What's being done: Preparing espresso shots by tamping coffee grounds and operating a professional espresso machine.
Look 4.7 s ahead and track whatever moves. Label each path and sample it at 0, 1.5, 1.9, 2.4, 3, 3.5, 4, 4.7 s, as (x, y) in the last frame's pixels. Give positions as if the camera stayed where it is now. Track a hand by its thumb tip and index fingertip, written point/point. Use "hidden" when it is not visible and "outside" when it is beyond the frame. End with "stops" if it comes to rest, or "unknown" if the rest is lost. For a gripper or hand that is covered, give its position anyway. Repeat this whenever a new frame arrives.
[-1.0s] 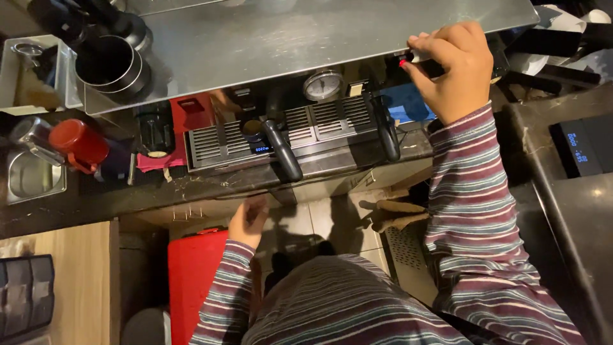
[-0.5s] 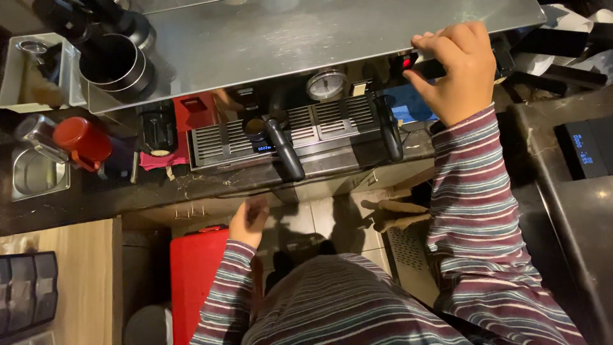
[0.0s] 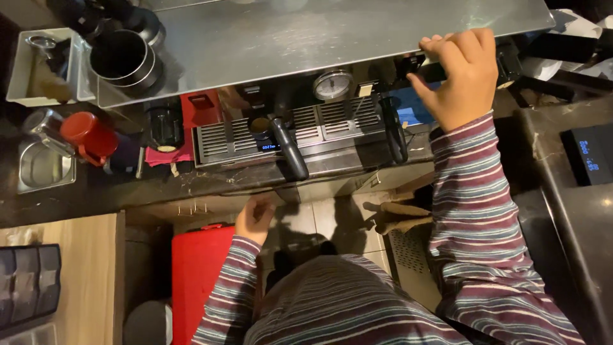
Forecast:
small dark espresso cup: (260, 127) (260, 127) (259, 134) (263, 140) (258, 148) (287, 171) (361, 198) outside
small dark espresso cup: hidden hidden hidden hidden (301, 128) (323, 146) (398, 198) outside
left hand: (271, 207)/(269, 199) (267, 165)/(252, 151) (275, 140)/(249, 127) (274, 142)/(253, 134) (275, 157)/(250, 144) (300, 183)/(281, 162) (363, 215)/(355, 187) (595, 307)/(606, 271)
right hand: (410, 72)/(427, 44) (302, 146)/(308, 132) (281, 128)/(296, 115) (284, 126)/(294, 118) (291, 135)/(302, 125) (313, 158)/(331, 138) (385, 206)/(410, 196) (611, 327)/outside

